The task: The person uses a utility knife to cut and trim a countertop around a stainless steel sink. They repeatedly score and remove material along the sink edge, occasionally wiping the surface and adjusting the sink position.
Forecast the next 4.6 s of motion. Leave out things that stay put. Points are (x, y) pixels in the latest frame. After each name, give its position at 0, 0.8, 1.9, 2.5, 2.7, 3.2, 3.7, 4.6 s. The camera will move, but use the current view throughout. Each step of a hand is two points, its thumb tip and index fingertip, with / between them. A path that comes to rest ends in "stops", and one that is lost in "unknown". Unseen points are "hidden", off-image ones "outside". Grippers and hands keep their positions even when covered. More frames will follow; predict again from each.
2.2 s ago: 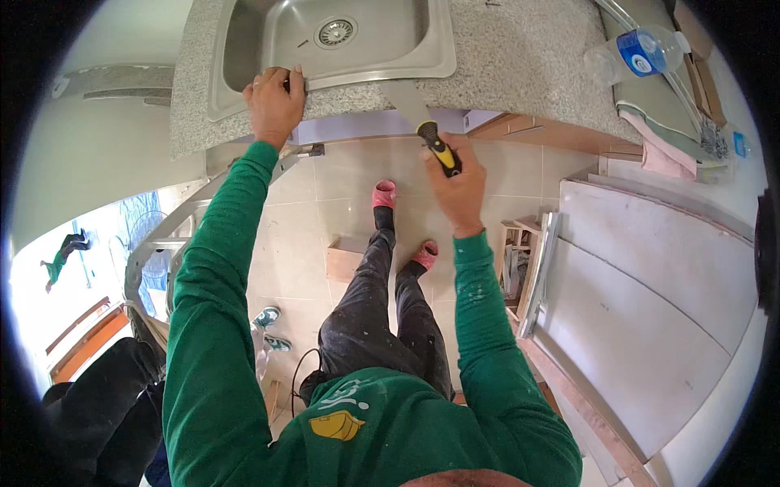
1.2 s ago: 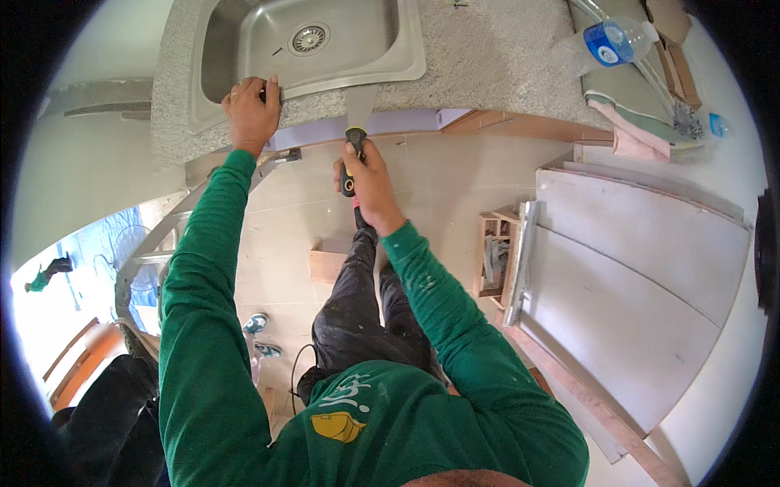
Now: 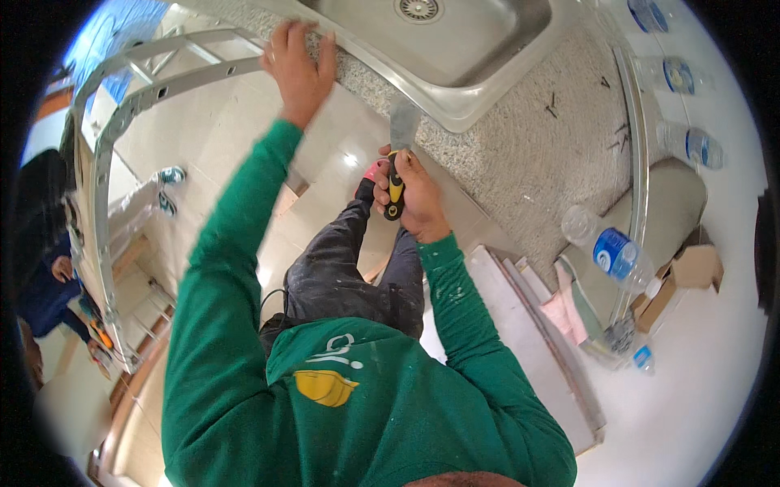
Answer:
putty knife with black and yellow handle: (399, 158) (407, 157) (464, 181) (462, 176) (471, 203) (478, 217) (476, 203) (442, 176)
left hand: (333, 37)/(315, 24) (391, 124)/(393, 141) (453, 153)/(455, 163) (459, 156)/(447, 162) (455, 141)/(441, 150) (462, 155)/(448, 162) (459, 156)/(450, 165) (429, 145)/(436, 154)
right hand: (404, 149)/(382, 154) (414, 157)/(396, 160) (475, 184)/(459, 172) (477, 187)/(457, 194) (472, 177)/(456, 191) (477, 186)/(461, 204) (481, 185)/(462, 200) (441, 183)/(431, 179)

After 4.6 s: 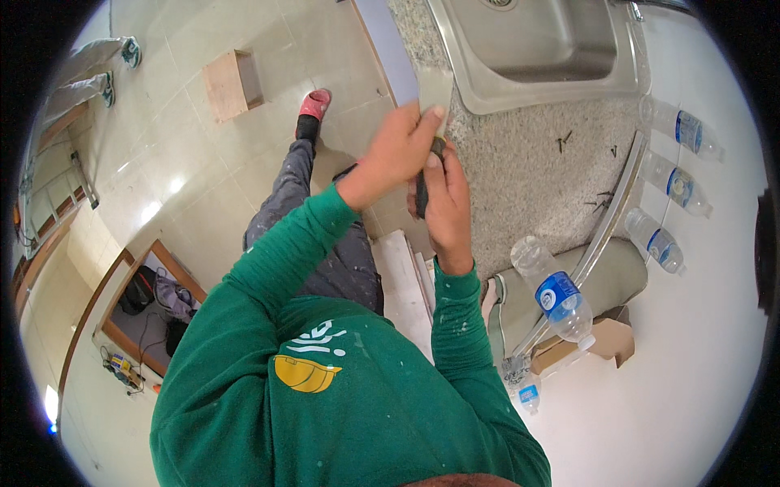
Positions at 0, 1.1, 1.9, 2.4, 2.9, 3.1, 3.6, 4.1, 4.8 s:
putty knife with black and yellow handle: (433, 146) (422, 118) (572, 65) (522, 38) (515, 36) (526, 41) (531, 40) (538, 41) (542, 39)
left hand: (438, 110)/(435, 123) (428, 68)/(411, 88) (450, 70)/(449, 39) (421, 56)/(416, 41) (403, 58)/(415, 33) (422, 76)/(434, 51) (433, 82)/(440, 54) (443, 76)/(443, 64) (451, 49)/(450, 47)
right hand: (431, 152)/(419, 143) (427, 110)/(409, 118) (561, 69)/(543, 75) (507, 45)/(508, 42) (499, 46)/(517, 40) (511, 51)/(521, 46) (519, 49)/(528, 47) (523, 44)/(536, 48) (530, 43)/(538, 43)

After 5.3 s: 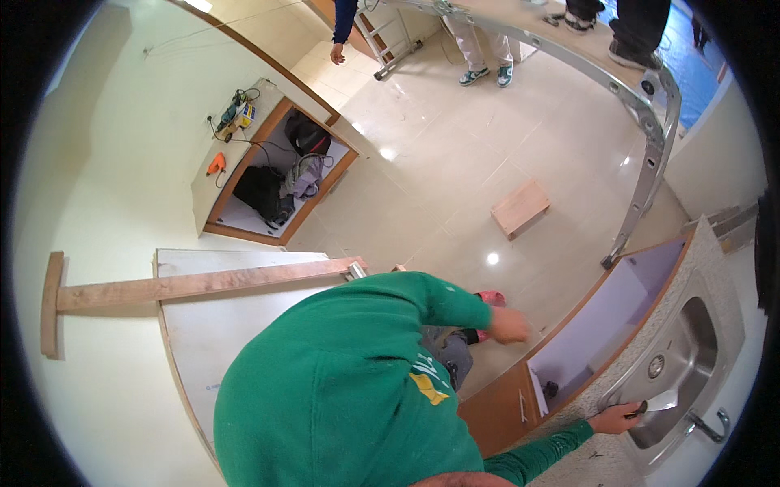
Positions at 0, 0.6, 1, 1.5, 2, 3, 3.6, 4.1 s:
putty knife with black and yellow handle: (642, 407) (648, 395) hidden hidden hidden (428, 184) (422, 155) (425, 162)
small metal screwdriver bit: hidden hidden hidden hidden hidden hidden (291, 83) (278, 105)
left hand: (511, 343)/(516, 338) (414, 282)/(413, 280) (396, 279)/(392, 284) (323, 219)/(325, 225) (269, 143)/(274, 147) (265, 146)/(263, 146) (280, 81)/(278, 80) (269, 101)/(267, 100)
right hand: (643, 402)/(639, 409) (647, 389)/(647, 395) (629, 368)/(632, 377) (532, 245)/(541, 250) (475, 202)/(484, 204) (419, 182)/(432, 190) (415, 159)/(420, 164) (418, 163)/(424, 169)

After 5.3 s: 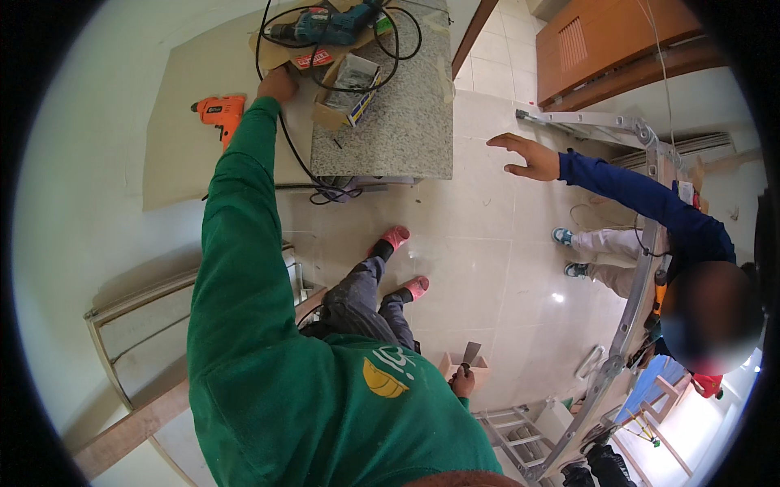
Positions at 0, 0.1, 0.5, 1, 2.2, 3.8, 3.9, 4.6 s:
putty knife with black and yellow handle: (466, 365) (463, 367) (461, 366) (459, 352) (465, 347) (459, 345) (459, 344) (450, 347)
roll of black tape: (291, 71) (288, 70) (288, 97) (423, 126) (367, 135) stops
left hand: (290, 80)/(284, 70) (288, 78)/(283, 66) (291, 103)/(287, 93) (423, 150)/(427, 143) (323, 163)/(309, 161) (336, 104)/(327, 95) (339, 91)/(329, 82) (389, 87)/(371, 73)
right hand: (460, 365)/(458, 369) (457, 366)/(456, 370) (454, 366)/(453, 370) (453, 353)/(450, 356) (460, 347)/(458, 351) (454, 346)/(453, 350) (454, 345)/(453, 350) (445, 347)/(444, 350)

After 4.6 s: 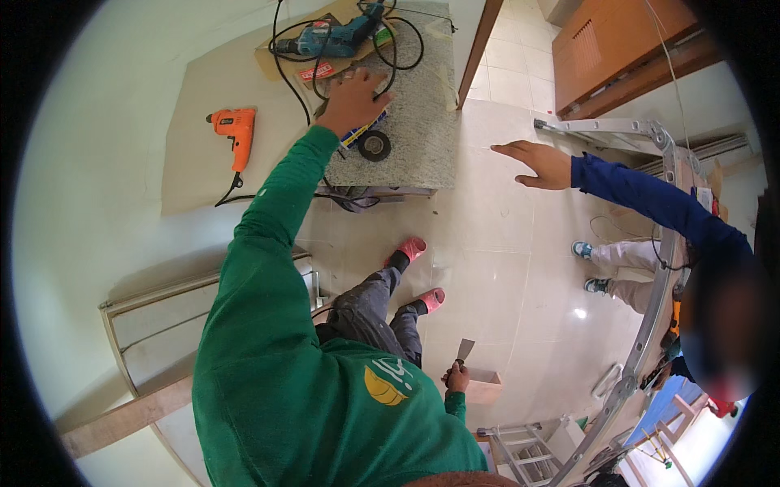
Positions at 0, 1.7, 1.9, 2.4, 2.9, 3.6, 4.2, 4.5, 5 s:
putty knife with black and yellow handle: (459, 362) (454, 362) (444, 365) (457, 358) (448, 393) (356, 416) (385, 440) (397, 472) outside
left hand: (390, 99)/(373, 85) (340, 58)/(336, 35) (336, 131)/(317, 123) (339, 110)/(335, 95) (357, 173)/(343, 160) (667, 272)/(677, 248) (521, 436)/(530, 441) outside outside
right hand: (454, 361)/(453, 365) (451, 362)/(449, 366) (438, 362)/(436, 365) (452, 356)/(451, 361) (444, 388)/(440, 390) (360, 416)/(354, 412) (390, 441)/(383, 438) (399, 472)/(393, 473) outside

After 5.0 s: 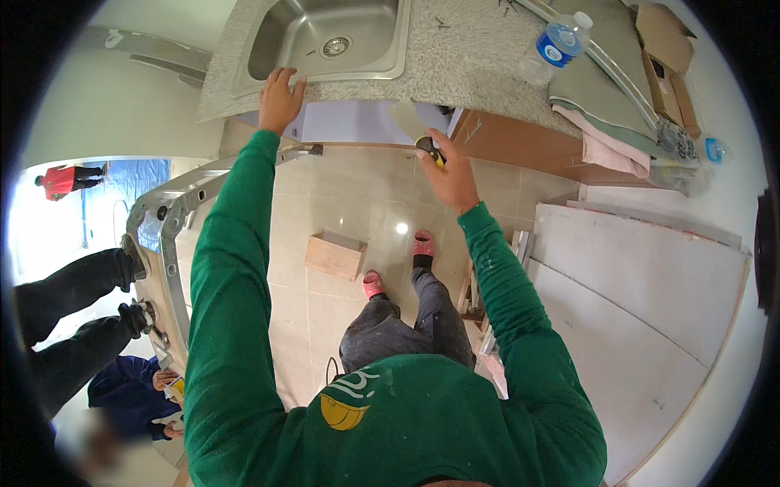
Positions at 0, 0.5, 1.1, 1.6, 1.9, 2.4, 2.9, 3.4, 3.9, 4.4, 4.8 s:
putty knife with black and yellow handle: (424, 142) (421, 124) (414, 125) (400, 131) (412, 131) (418, 104) (425, 102) (418, 110) (416, 120) (413, 116) (401, 118)
left hand: (302, 78)/(293, 68) (327, 73)/(322, 70) (326, 76)/(321, 74) (330, 72)/(326, 70) (330, 72)/(326, 70) (331, 75)/(327, 74) (349, 85)/(333, 74) (352, 86)/(334, 72) (357, 90)/(338, 79) (337, 76)/(332, 77) (332, 74)/(330, 75)
right hand: (420, 154)/(428, 132) (419, 130)/(421, 118) (411, 133)/(419, 117) (395, 137)/(410, 124) (406, 140)/(424, 122) (410, 116)/(430, 95) (419, 112)/(433, 92) (412, 128)/(433, 102) (417, 141)/(425, 116) (422, 125)/(418, 107) (407, 129)/(405, 110)

